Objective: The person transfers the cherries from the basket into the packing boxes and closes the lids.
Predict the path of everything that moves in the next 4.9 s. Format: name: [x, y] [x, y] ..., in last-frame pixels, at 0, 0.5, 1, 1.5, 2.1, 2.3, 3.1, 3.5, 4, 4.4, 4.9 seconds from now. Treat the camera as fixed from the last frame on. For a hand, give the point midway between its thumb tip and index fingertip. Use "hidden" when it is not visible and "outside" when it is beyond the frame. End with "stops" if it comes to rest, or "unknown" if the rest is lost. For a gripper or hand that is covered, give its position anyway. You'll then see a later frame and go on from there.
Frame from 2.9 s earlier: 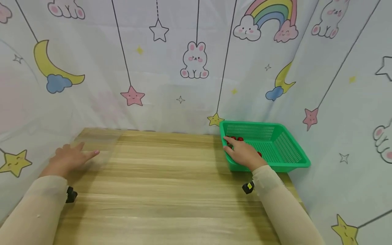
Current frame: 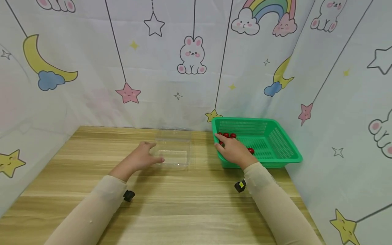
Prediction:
red cherry: [251, 151] [251, 151] [251, 151] hidden hidden hidden [246, 145] [236, 134] [198, 141] [178, 152] [168, 160]
left hand: [158, 150] [162, 149] [164, 149] [164, 152] stops
right hand: [210, 139] [207, 139] [214, 135] [232, 138] [242, 148] [242, 148] [243, 144] [228, 133] [194, 141] [174, 153] [165, 161]

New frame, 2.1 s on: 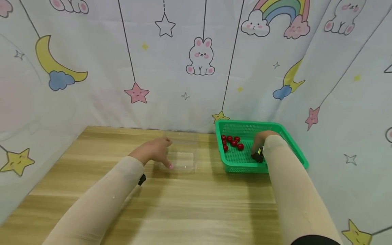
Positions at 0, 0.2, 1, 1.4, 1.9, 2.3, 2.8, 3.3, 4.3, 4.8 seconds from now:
red cherry: hidden hidden [253, 148] [243, 136] [205, 142] [184, 153] [174, 160] stops
right hand: [249, 151] [249, 151] [250, 147] [235, 135] [201, 142] [180, 153] [171, 160] [171, 158] [224, 132] [233, 141]

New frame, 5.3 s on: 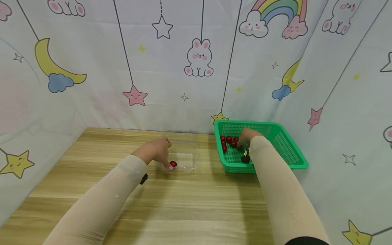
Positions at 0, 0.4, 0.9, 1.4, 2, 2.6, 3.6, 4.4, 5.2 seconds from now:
red cherry: [240, 147] [241, 147] [243, 142] [229, 130] [194, 145] [180, 161] [175, 165] stops
right hand: [235, 146] [236, 147] [239, 140] [225, 129] [188, 145] [177, 159] [187, 142] [227, 134] [230, 140]

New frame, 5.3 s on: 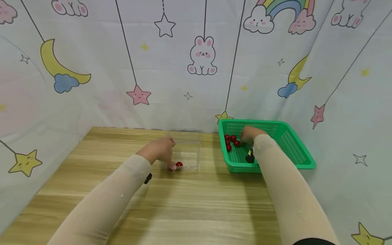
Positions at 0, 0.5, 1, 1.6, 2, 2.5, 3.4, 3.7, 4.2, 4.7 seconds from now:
red cherry: [242, 141] [243, 142] [241, 129] [214, 127] [195, 144] [186, 163] stops
right hand: [237, 143] [241, 141] [238, 129] [208, 127] [190, 146] [183, 163] [188, 147] [203, 139] [226, 133] [232, 139]

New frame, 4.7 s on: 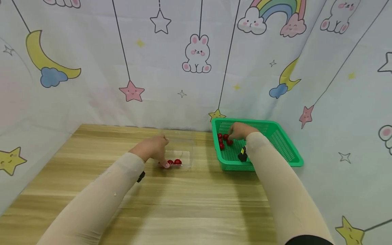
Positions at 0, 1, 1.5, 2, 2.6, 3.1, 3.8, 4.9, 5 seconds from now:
red cherry: [230, 142] [230, 143] [231, 137] [221, 126] [190, 145] [184, 160] stops
right hand: [225, 137] [223, 143] [224, 136] [214, 128] [187, 147] [181, 160] [180, 156] [221, 133] [222, 133]

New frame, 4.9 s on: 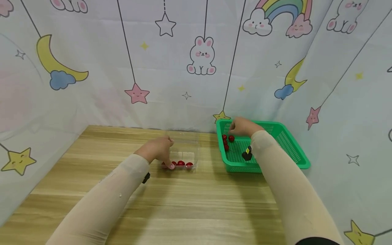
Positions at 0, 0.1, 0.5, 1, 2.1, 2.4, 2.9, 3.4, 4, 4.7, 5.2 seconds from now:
red cherry: [232, 138] [232, 138] [232, 138] [231, 138] [219, 120] [202, 128] [182, 148] [177, 157] stops
right hand: [225, 134] [226, 134] [228, 136] [225, 139] [214, 120] [195, 127] [179, 148] [173, 156] [181, 147] [219, 126] [220, 132]

